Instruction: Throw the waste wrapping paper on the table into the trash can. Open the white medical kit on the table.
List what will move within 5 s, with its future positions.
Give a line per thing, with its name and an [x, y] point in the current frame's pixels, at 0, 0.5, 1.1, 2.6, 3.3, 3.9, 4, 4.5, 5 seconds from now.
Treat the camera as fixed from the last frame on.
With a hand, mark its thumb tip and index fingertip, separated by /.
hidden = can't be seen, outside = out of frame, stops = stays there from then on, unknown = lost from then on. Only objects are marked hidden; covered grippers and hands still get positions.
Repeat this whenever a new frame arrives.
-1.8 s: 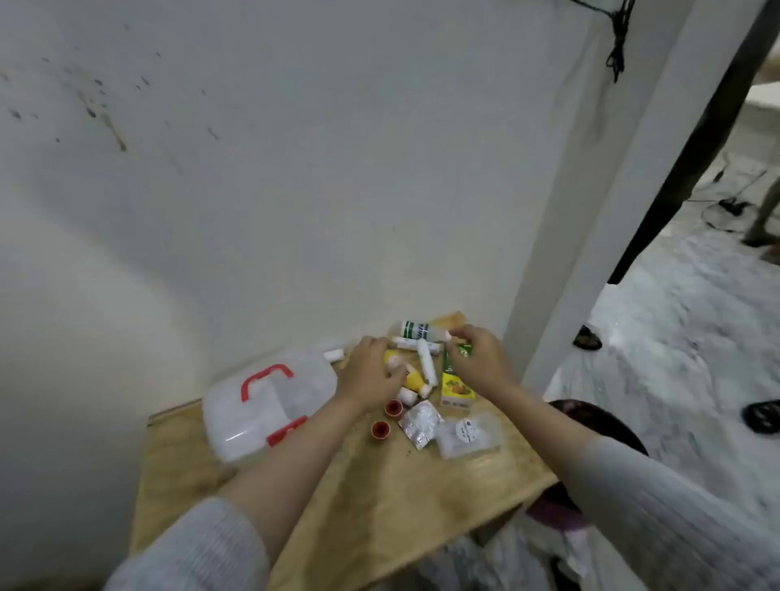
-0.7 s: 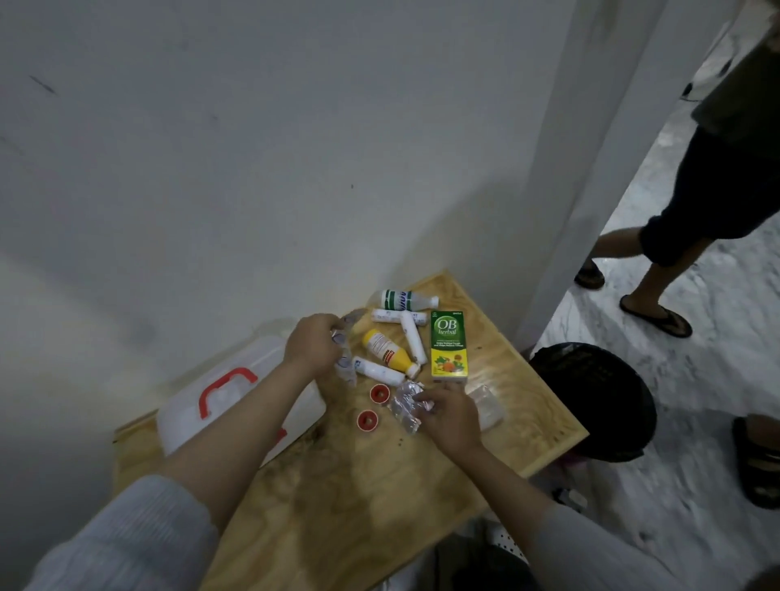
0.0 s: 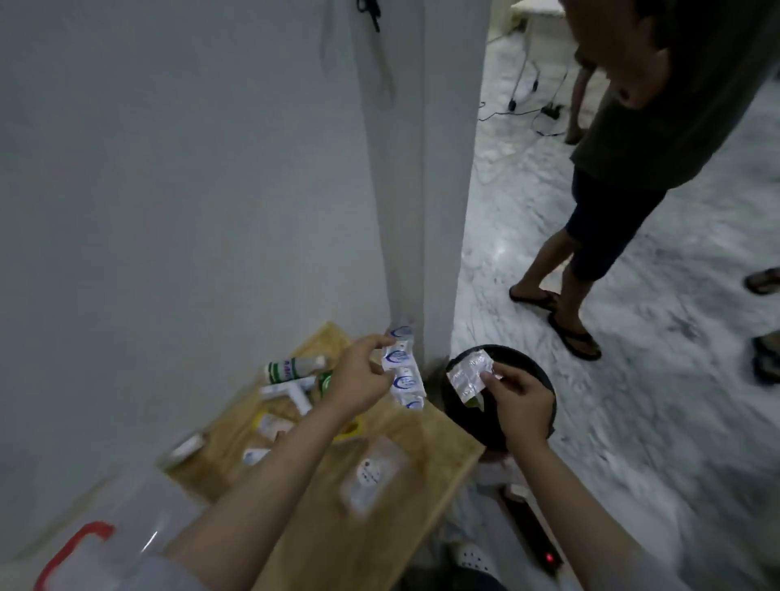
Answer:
blue and white wrapper strip: [403, 368] [508, 359] hidden hidden hidden hidden hidden hidden hidden
silver foil wrapper: [470, 375] [536, 359] hidden hidden hidden hidden hidden hidden hidden
white medical kit with red handle and latch: [104, 546] hidden hidden [126, 567] [129, 561] [124, 569] [124, 568] [120, 581] [117, 581]
left hand: [389, 372]/[395, 344] [503, 363]/[500, 349] [474, 358]/[470, 346] outside outside outside outside outside outside
right hand: [483, 373]/[491, 366] [541, 361]/[544, 360] [498, 334]/[502, 329] outside/[111, 580] outside/[122, 566] [141, 576]/[130, 557] [153, 563]/[145, 561] [148, 583]/[134, 577] [112, 574]/[72, 560]

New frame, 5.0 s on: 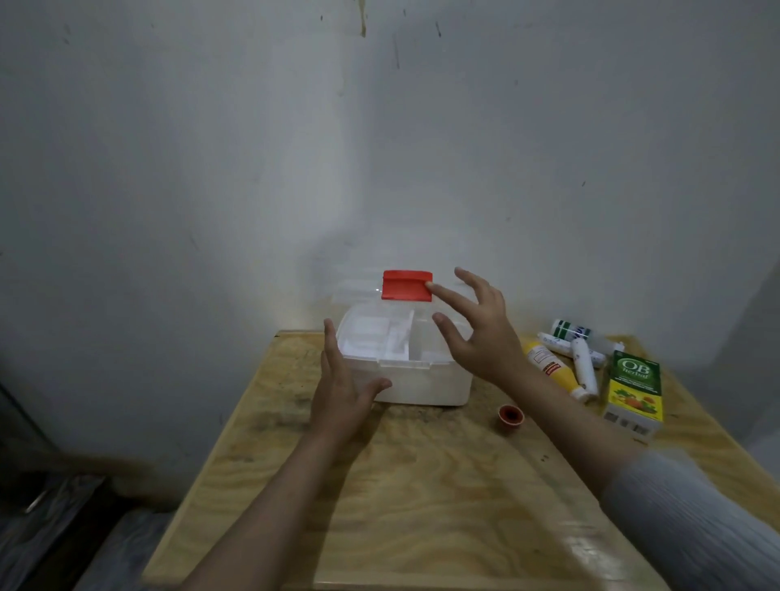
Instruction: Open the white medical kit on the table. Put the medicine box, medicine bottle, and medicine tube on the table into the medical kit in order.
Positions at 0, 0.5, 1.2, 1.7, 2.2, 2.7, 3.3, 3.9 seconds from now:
green and yellow medicine box: [635, 394] [635, 394] [635, 394] [635, 394] [637, 375] [472, 325] [420, 343] [419, 348]
left hand: [391, 376]/[325, 317] [388, 369]/[346, 334] [376, 350]/[339, 334] stops
right hand: [434, 314]/[430, 282] [442, 255]/[448, 225] [452, 259]/[476, 216] [613, 397]/[632, 371] [622, 394]/[641, 383] [489, 322]/[485, 308] [428, 355]/[421, 342] [457, 325]/[452, 304]

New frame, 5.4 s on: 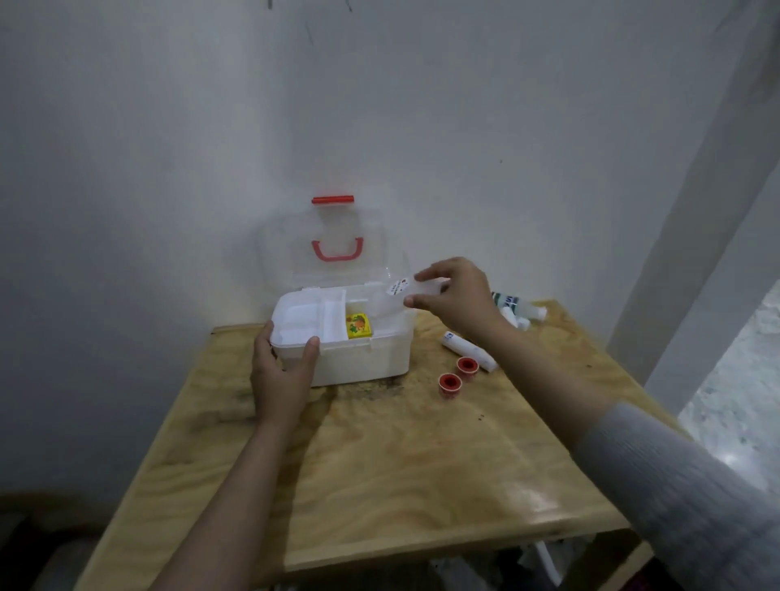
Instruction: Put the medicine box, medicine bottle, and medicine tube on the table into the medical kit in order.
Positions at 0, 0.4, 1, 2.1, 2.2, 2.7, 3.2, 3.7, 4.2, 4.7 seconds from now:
clear plastic case with white sticker: [405, 294] [363, 309] [366, 315] [372, 316] [372, 316] [372, 316] hidden hidden hidden hidden
yellow bottle with white cap: [485, 334] [485, 334] [485, 334] [485, 334] [488, 334] [488, 330] [410, 289] [359, 327] stops
pair of white wrapped tubes: [472, 351] [472, 351] [472, 351] [472, 351] [472, 351] [472, 351] [472, 351] [472, 351] [472, 351] [471, 327]
right hand: [403, 299]/[414, 277] [362, 320]/[379, 295] [360, 328]/[362, 301] [509, 358]/[509, 356] [510, 351]/[510, 349] [507, 336]/[509, 325] [441, 287]/[442, 273] [358, 319]/[353, 308] [492, 341]/[493, 333] [470, 352]/[481, 347]

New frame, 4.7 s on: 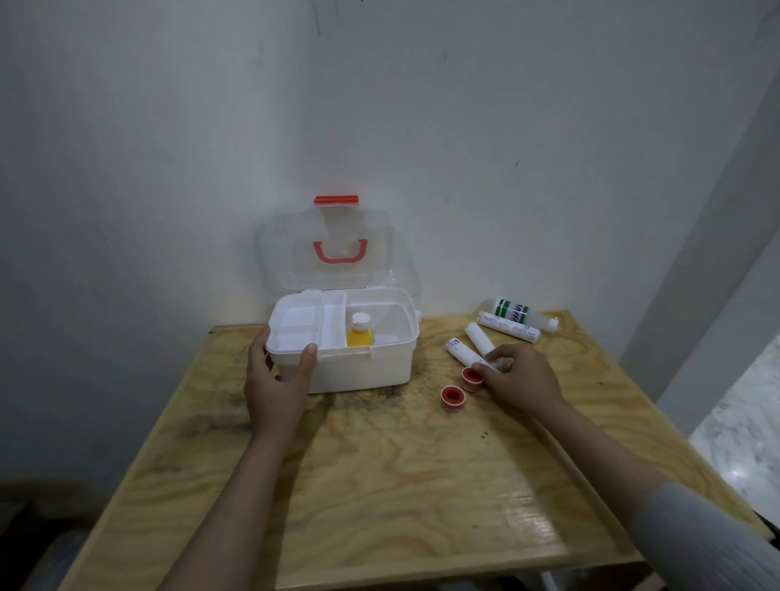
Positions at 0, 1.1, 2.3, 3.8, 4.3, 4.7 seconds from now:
pair of white wrapped tubes: [477, 350] [498, 324] [387, 317] stops
white bottle with green label: [520, 314] [520, 314] [520, 314] [519, 312] [491, 280] [406, 308]
right hand: [475, 363]/[487, 358] [518, 350]/[515, 329] [388, 314]/[375, 294] [549, 323]/[546, 316] [529, 282]/[524, 271] [430, 280]/[419, 270]

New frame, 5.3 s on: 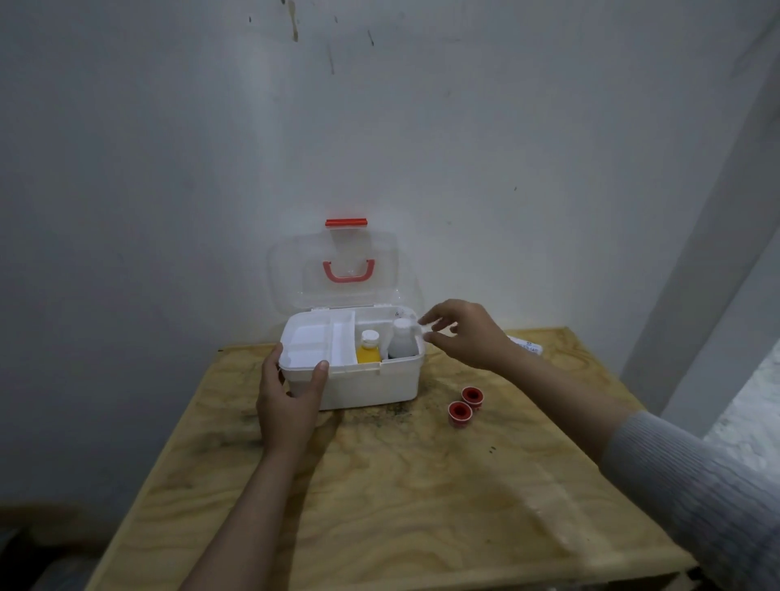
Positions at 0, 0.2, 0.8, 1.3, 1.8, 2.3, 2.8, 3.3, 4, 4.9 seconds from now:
pair of small red tape rolls: [466, 406] [466, 406] [462, 411] [467, 388] [363, 303] [270, 339] stops
short white gauze roll: [418, 333] [418, 333] [418, 333] [418, 333] [418, 333] [418, 333] [416, 333] [414, 334] [411, 334] [332, 304]
left hand: [320, 364]/[280, 343] [320, 364]/[280, 344] [319, 363]/[278, 343] [320, 364]/[293, 353] [286, 374]/[254, 359] [275, 377]/[241, 355] stops
right hand: [426, 335]/[421, 325] [460, 387]/[457, 380] [461, 426]/[456, 413] [462, 399]/[458, 389] [358, 311]/[358, 302] [260, 343]/[269, 337] [287, 315]/[283, 307] [421, 335]/[418, 328] [421, 336]/[419, 334] [342, 310]/[342, 297]

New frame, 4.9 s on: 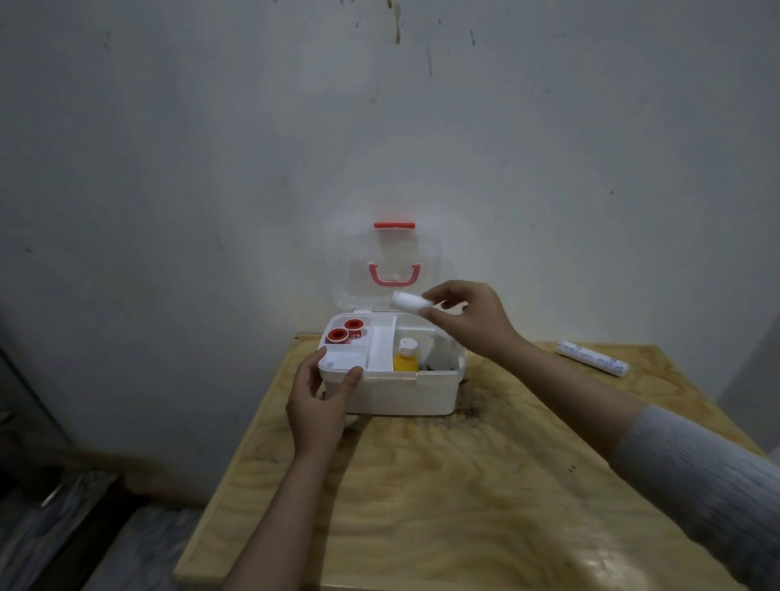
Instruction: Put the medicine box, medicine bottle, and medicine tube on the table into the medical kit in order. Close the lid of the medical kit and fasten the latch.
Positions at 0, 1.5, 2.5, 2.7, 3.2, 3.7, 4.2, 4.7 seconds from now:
short white gauze roll: [412, 302] [344, 357] [344, 357] [344, 357] [344, 357] [344, 357] hidden hidden
long white wrapped tube: [592, 358] [589, 357] [389, 336] [380, 340] [377, 345] [377, 345] hidden hidden
left hand: [355, 369]/[326, 346] [352, 370]/[325, 347] [354, 369]/[326, 345] [355, 370]/[328, 345] [355, 371]/[327, 345] [356, 370]/[321, 341] [343, 351]/[337, 328] [346, 353]/[337, 332]
right hand: [423, 309]/[424, 296] [610, 374]/[613, 359] [414, 312]/[400, 304] [399, 314]/[383, 308] [450, 246]/[458, 224] [445, 271]/[451, 242] [442, 351]/[441, 332] [400, 345]/[410, 309]

